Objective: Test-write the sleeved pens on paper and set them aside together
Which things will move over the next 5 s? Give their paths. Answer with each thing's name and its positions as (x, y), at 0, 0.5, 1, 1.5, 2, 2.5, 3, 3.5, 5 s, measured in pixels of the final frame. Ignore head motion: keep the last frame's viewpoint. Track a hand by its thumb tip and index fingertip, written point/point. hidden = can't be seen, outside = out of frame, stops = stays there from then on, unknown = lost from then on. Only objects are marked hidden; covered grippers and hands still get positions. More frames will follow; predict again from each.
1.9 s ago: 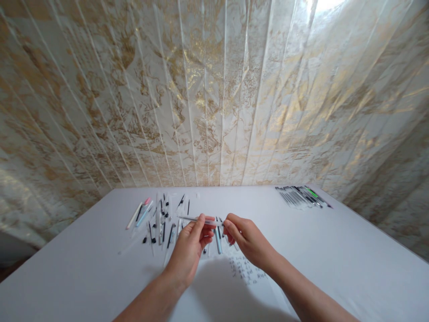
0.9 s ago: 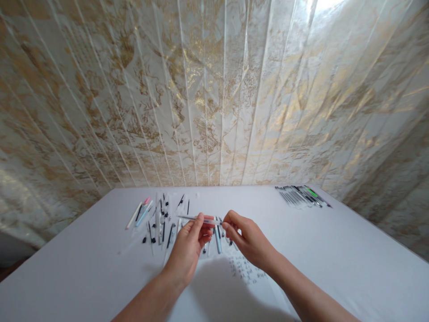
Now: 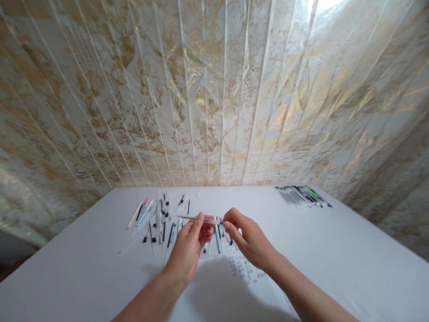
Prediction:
clear pen with black end: (202, 220) (202, 220) (202, 219) (201, 221) (201, 221) (204, 224) (208, 230) (206, 227) (218, 209)
clear plastic pen sleeve: (200, 220) (200, 220) (199, 219) (197, 220) (197, 221) (200, 224) (205, 230) (201, 227) hidden
left hand: (204, 212)/(212, 219) (205, 212)/(212, 219) (204, 212)/(212, 218) (204, 214)/(211, 220) (204, 213)/(211, 220) (205, 217)/(212, 223) (210, 223)/(217, 230) (207, 218)/(215, 226) (212, 217)/(217, 218)
right hand: (224, 223)/(227, 231) (225, 224)/(227, 231) (225, 223)/(227, 229) (222, 218)/(228, 233) (224, 226)/(226, 232) (222, 223)/(227, 234) (225, 227)/(235, 239) (221, 222)/(229, 238) (230, 213)/(233, 221)

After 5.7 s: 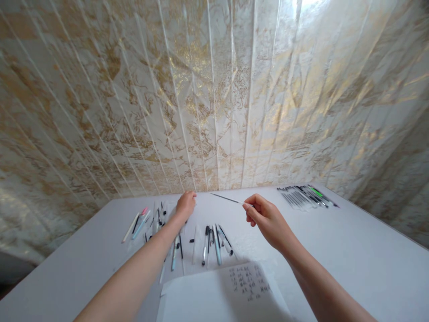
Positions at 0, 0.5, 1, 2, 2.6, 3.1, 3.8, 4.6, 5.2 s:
clear pen with black end: (232, 200) (234, 202) (234, 202) (242, 198) (235, 203) (234, 206) (225, 212) (231, 222) (252, 231)
clear pen cap: hidden hidden hidden hidden hidden hidden (202, 216) (202, 229) (214, 244)
left hand: (199, 198)/(197, 194) (216, 217)/(215, 212) (221, 217)/(218, 213) outside unknown
right hand: (244, 204)/(246, 210) (244, 205)/(246, 211) (244, 205)/(247, 211) (253, 199)/(254, 200) (247, 205)/(248, 205) (246, 205)/(247, 207) (240, 210)/(240, 213) (237, 214)/(239, 215) (238, 234)/(240, 241)

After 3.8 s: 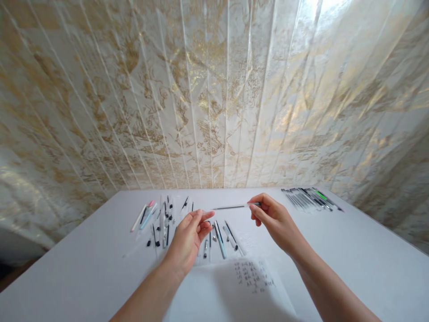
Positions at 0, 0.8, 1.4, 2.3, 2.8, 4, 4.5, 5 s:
clear pen with black end: (236, 207) (241, 216) (262, 226) (276, 297) (272, 297) (274, 299) (279, 294) (289, 281)
clear pen cap: (213, 209) (212, 222) (224, 236) (216, 298) (215, 297) (216, 298) (216, 297) (213, 290)
left hand: (203, 210)/(202, 215) (217, 223)/(218, 219) (233, 238)/(233, 242) (217, 303)/(226, 301) (217, 301)/(226, 301) (216, 301)/(225, 301) (216, 302)/(225, 301) (212, 292)/(221, 296)
right hand: (251, 205)/(251, 208) (248, 209)/(249, 210) (248, 228)/(249, 235) (252, 286)/(257, 298) (249, 288)/(252, 297) (250, 289)/(254, 298) (253, 284)/(257, 294) (263, 266)/(268, 278)

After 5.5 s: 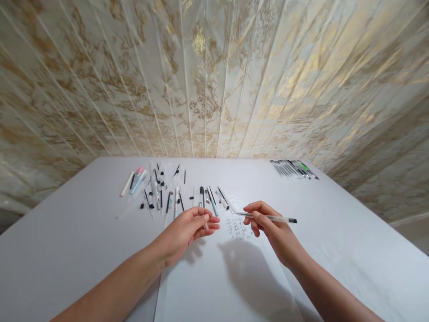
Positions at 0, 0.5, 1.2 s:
clear pen with black end: (267, 217) (250, 188) (238, 196)
clear pen cap: (206, 222) (210, 189) (210, 189)
left hand: (210, 215)/(213, 218) (212, 184)/(213, 179) (210, 185)/(205, 182)
right hand: (253, 210)/(247, 213) (236, 184)/(232, 189) (230, 191)/(229, 198)

